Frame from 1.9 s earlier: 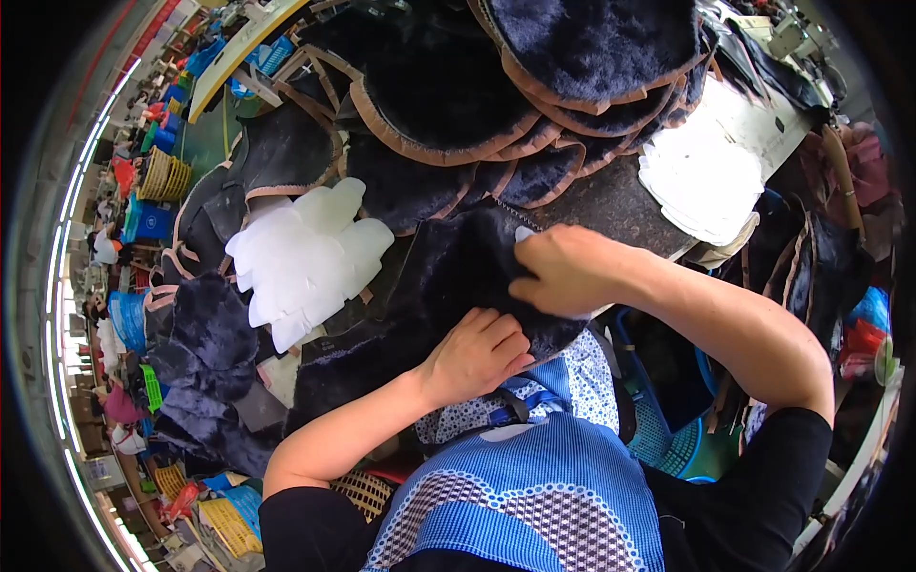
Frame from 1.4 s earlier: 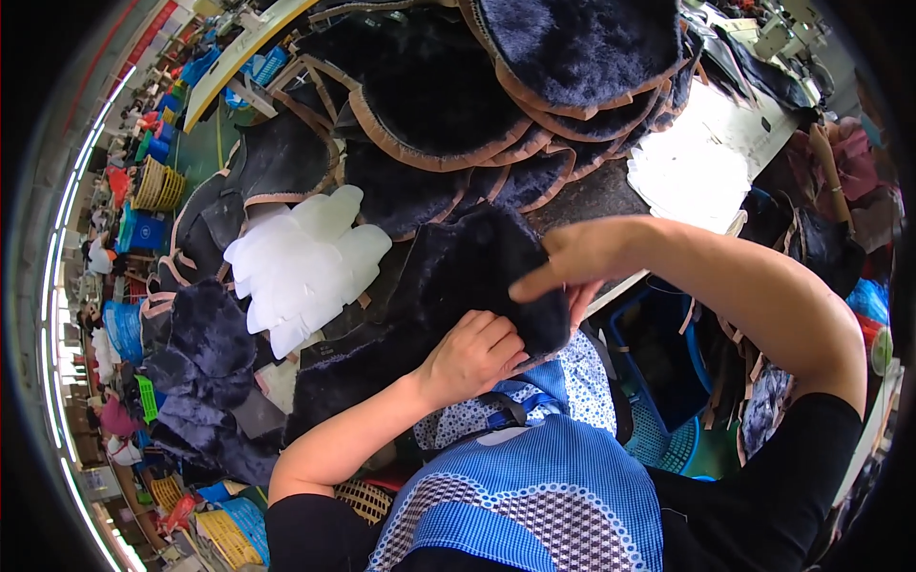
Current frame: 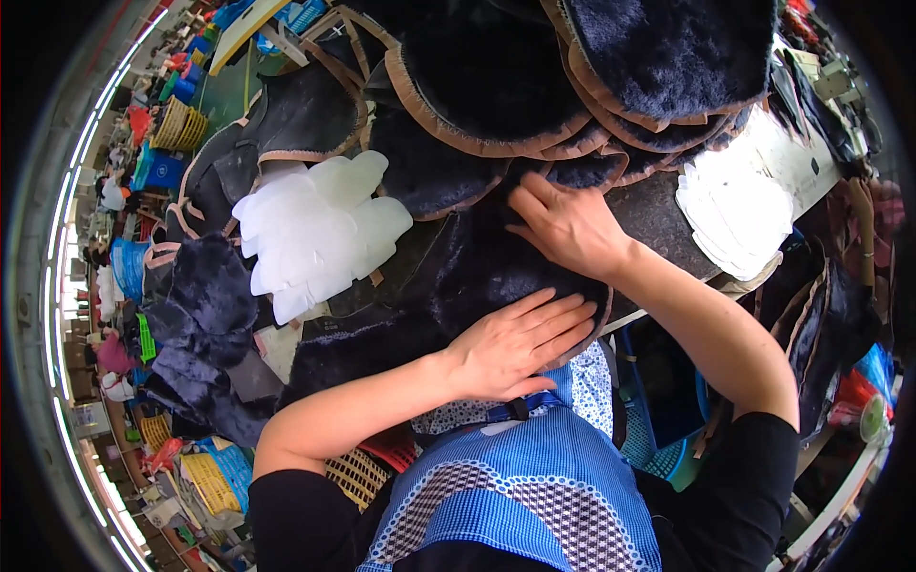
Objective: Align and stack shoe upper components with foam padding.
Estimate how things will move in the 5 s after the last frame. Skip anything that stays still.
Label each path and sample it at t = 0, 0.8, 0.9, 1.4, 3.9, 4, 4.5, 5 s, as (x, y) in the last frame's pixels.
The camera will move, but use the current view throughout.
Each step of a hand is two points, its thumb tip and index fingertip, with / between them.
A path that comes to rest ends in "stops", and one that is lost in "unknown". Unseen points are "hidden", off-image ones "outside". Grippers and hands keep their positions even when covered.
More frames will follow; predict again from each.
navy fur-lined shoe upper with tan trim: (465, 293) (469, 333) (475, 335) (451, 351) outside stops
black leather shoe upper with tan trim: (293, 122) (293, 122) (293, 122) (293, 122) (461, 253) (483, 286) (506, 280) (500, 263)
left hand: (552, 385)/(588, 321) (443, 296)/(454, 305) (459, 311)/(475, 287) (461, 302)/(454, 292) (463, 335)/(455, 281) (517, 357)/(502, 298) (486, 376)/(516, 333) (682, 303)/(705, 246)
right hand: (514, 228)/(521, 204) (525, 270)/(544, 264) (526, 269)/(550, 257) (471, 315)/(477, 284) (656, 223)/(584, 204) (696, 240)/(653, 222) (728, 310)/(727, 309) (741, 245)/(745, 233)

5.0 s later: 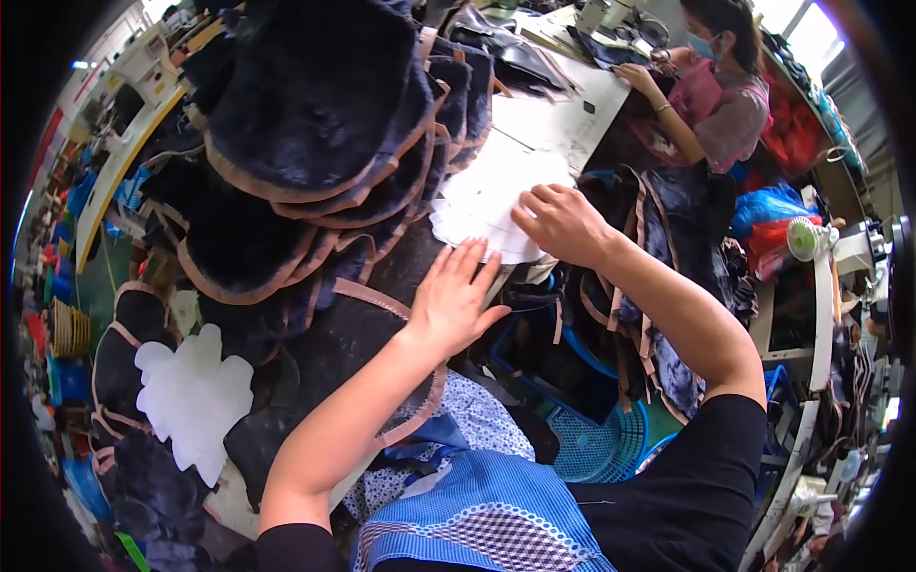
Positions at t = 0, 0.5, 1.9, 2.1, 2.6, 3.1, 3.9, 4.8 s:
black leather shoe upper with tan trim: (329, 365) (329, 365) (334, 377) (342, 384) (331, 394) stops
white foam toe pad: (515, 193) (597, 112) (380, 371) (362, 361) (296, 446) stops
white notched foam heel pad: hidden hidden hidden hidden (221, 414) (227, 407) (216, 407) (206, 400)
left hand: (507, 310)/(498, 252) (511, 305)/(497, 249) (402, 377)/(382, 385) (415, 391)/(397, 381) (275, 469)/(242, 459) (202, 421)/(193, 408) (195, 422)/(179, 403) (183, 419)/(168, 410)
right hand: (536, 228)/(532, 216) (630, 127)/(629, 124) (445, 359)/(450, 354) (456, 361)/(420, 349) (230, 407)/(224, 402) (200, 421)/(198, 392) (189, 420)/(192, 398) (185, 397)/(195, 382)

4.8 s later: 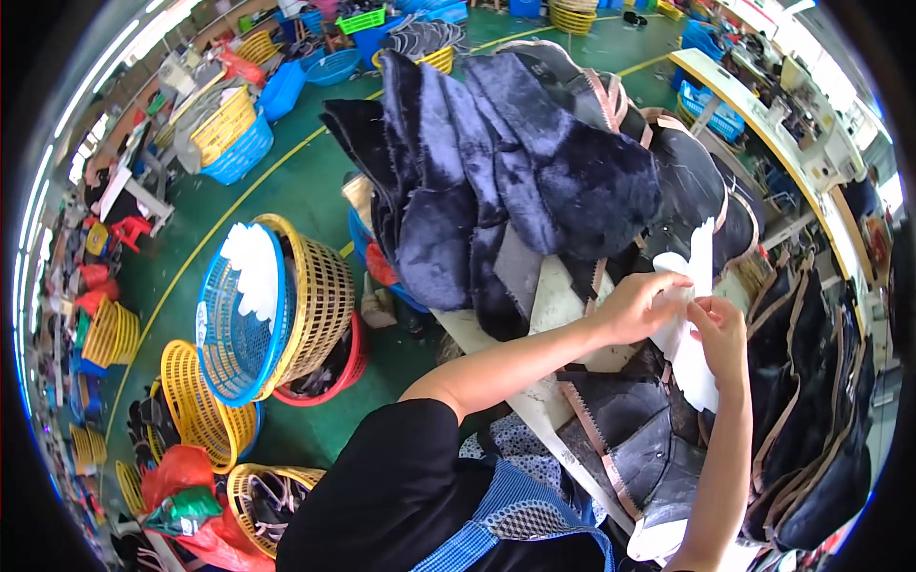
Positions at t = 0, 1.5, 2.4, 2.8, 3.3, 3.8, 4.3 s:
black leather shoe upper with tan trim: (644, 450) (644, 450) (671, 467) (671, 469) (660, 443) (662, 456) (651, 427)
white notched foam heel pad: (684, 336) (624, 434) (649, 424) (637, 432) (631, 423) (623, 442) (623, 442)
navy faux-fur lining piece: (572, 154) hidden hidden hidden hidden (572, 172) (572, 210)
left hand: (684, 309)/(690, 286) (625, 404)/(604, 400) (623, 423)/(651, 405) (609, 426)/(620, 431) (596, 438)/(601, 434) (590, 132)/(608, 103) (541, 228)/(547, 228)
right hand: (691, 307)/(693, 318) (653, 455)/(639, 466) (635, 448)/(660, 429) (629, 464)/(642, 441) (636, 473)/(635, 458) (646, 495)/(663, 473) (660, 422)/(702, 366)

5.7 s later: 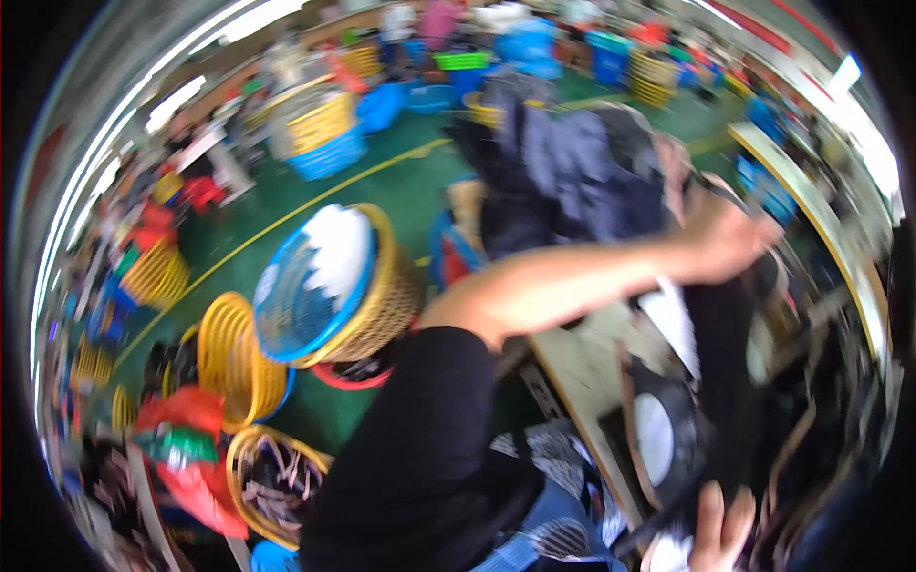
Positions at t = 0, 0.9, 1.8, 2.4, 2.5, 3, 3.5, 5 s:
black leather shoe upper with tan trim: (680, 436) (680, 436) (680, 436) (680, 436) (680, 436) (658, 435) (645, 470) (641, 502)
navy faux-fur lining piece: (720, 357) (716, 487) (657, 455) (653, 450) (655, 446) (656, 434) (645, 460) (657, 501)
left hand: (766, 234)/(732, 248) (752, 441)/(744, 428) (654, 398)/(639, 385) (657, 400)/(643, 388) (657, 402)/(644, 388) (651, 410)/(644, 406) (641, 431)/(665, 416) (648, 465)/(685, 465)
right hand: (683, 502)/(696, 498) (743, 550)/(743, 553) (681, 460)/(683, 464) (678, 461)/(687, 463) (680, 451)/(695, 446) (670, 434)/(682, 425) (668, 464)/(688, 448) (700, 483)/(701, 490)

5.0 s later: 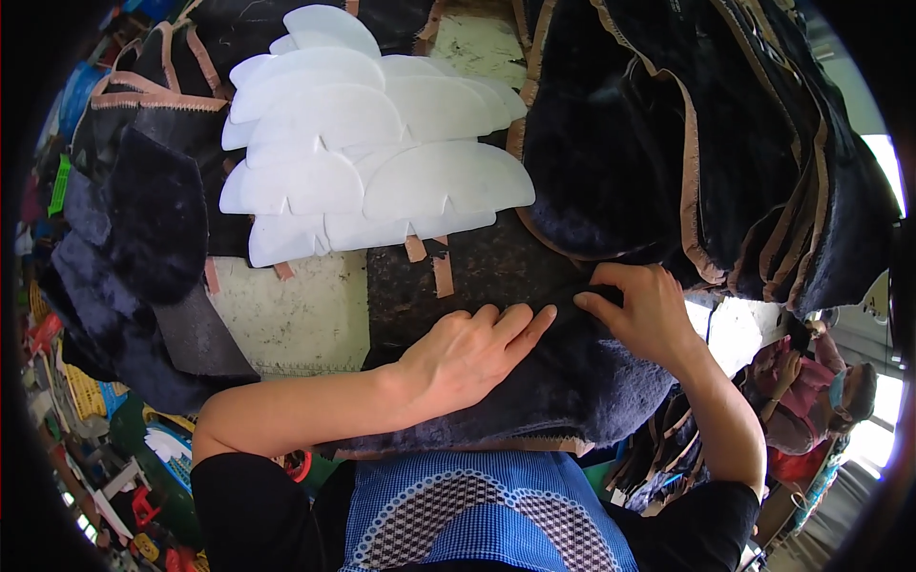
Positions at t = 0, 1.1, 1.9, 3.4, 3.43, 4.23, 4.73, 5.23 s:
black leather shoe upper with tan trim: (530, 415) (541, 419) (499, 396) (687, 342) (686, 345) (499, 384) (508, 343) (502, 317)
navy faux-fur lining piece: (551, 379) (557, 414) (551, 349) (633, 371) (630, 373) (531, 374) (552, 320) (547, 301)
left hand: (497, 352)/(543, 307) (609, 385)/(634, 359) (555, 281)/(559, 265) (795, 302)/(741, 245) (800, 303)/(745, 251) (447, 399)/(500, 349) (457, 354)/(517, 342) (537, 426)/(600, 370)
right hand: (587, 298)/(598, 292) (657, 370)/(678, 365) (521, 454)/(513, 439) (688, 398)/(717, 376) (680, 406)/(721, 355) (584, 431)/(623, 411) (640, 344)/(644, 324) (613, 329)/(638, 324)

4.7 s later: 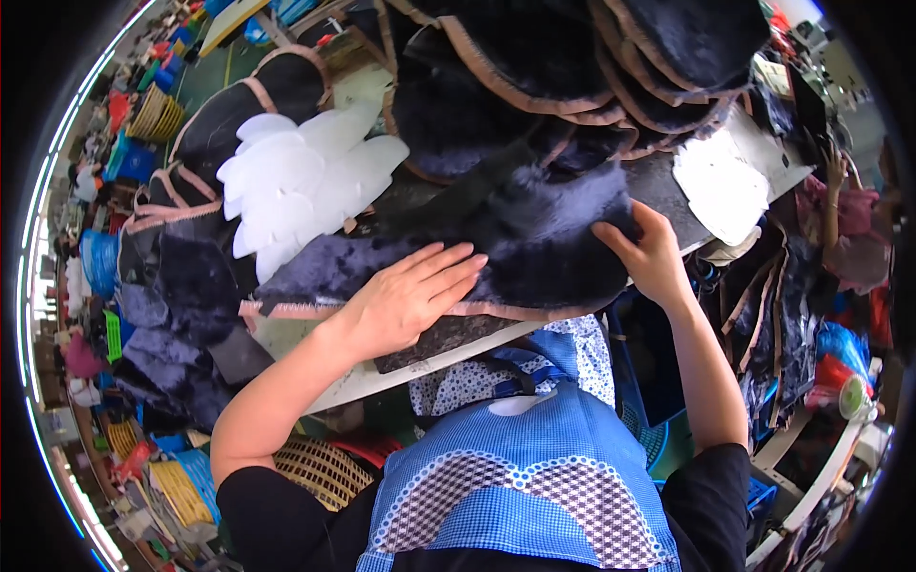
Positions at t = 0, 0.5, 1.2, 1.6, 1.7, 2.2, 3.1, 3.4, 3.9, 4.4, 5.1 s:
black leather shoe upper with tan trim: (479, 286) (472, 266) (495, 280) (477, 284) (483, 288) (485, 273) (484, 260) (481, 264) (493, 273) (497, 302) (498, 358)
navy faux-fur lining piece: (494, 243) (486, 232) (502, 237) (491, 238) (494, 242) (494, 244) (496, 233) (490, 239) (507, 242) (510, 282) (513, 335)
left hand: (429, 306)/(471, 274) (545, 356)/(575, 272) (514, 204)/(504, 164) (462, 193)/(458, 203) (456, 198)/(455, 207) (520, 196)/(527, 158) (545, 166)/(517, 167) (536, 172)/(512, 160) (485, 207)/(473, 210) (456, 212)/(476, 221) (532, 285)/(487, 277)
right hand: (598, 228)/(599, 212) (575, 233)/(600, 218) (533, 200)/(542, 192) (543, 237)/(556, 236) (545, 238)/(558, 234) (540, 246)/(560, 253) (538, 275)/(552, 269) (538, 239)/(552, 232) (558, 192)/(588, 140) (605, 214)/(602, 244) (593, 205)/(604, 226)

